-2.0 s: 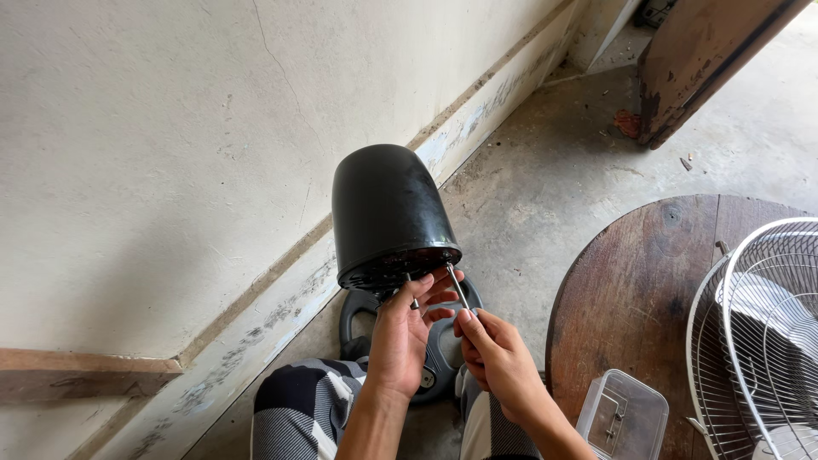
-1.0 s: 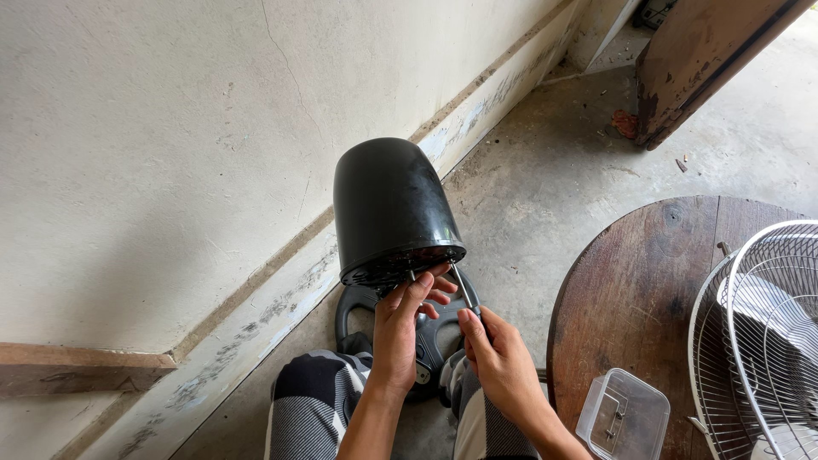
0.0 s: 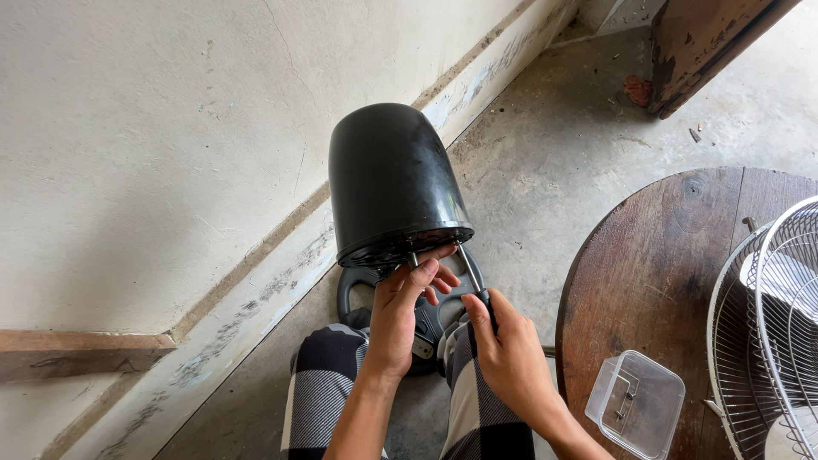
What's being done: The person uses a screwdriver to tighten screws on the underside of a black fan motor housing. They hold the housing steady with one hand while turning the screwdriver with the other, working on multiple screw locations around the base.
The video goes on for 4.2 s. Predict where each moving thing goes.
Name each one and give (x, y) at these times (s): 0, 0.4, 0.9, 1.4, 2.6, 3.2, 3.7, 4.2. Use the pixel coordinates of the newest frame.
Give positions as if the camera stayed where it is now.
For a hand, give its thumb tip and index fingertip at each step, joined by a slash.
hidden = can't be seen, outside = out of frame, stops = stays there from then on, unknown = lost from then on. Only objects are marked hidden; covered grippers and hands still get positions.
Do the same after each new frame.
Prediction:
right hand: (472, 299)/(479, 328) (469, 299)/(480, 327) (480, 288)/(448, 317) (475, 294)/(454, 317) (469, 301)/(454, 326) (473, 299)/(455, 322) (471, 304)/(459, 324) (466, 304)/(460, 329)

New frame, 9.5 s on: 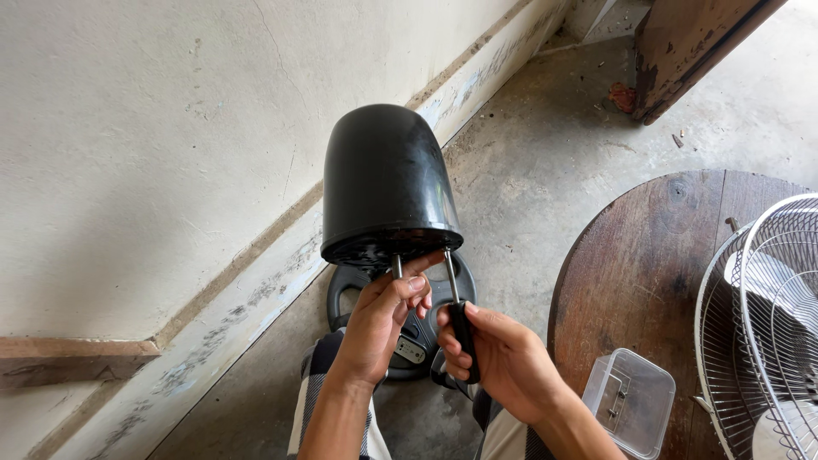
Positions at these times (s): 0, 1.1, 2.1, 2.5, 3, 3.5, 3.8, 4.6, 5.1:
right hand: (472, 301)/(441, 324) (474, 304)/(447, 320) (468, 309)/(447, 324) (465, 312)/(447, 325) (464, 314)/(449, 327) (463, 314)/(450, 328) (462, 316)/(452, 330) (480, 308)/(451, 321) (473, 311)/(450, 322)

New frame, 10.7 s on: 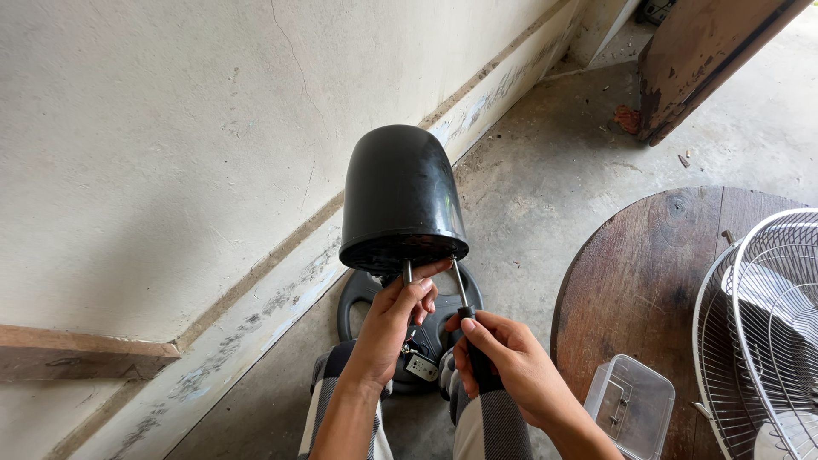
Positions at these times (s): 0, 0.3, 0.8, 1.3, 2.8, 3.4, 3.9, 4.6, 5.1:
right hand: (468, 318)/(446, 332) (470, 320)/(448, 332) (467, 320)/(447, 330) (465, 339)/(442, 323) stops

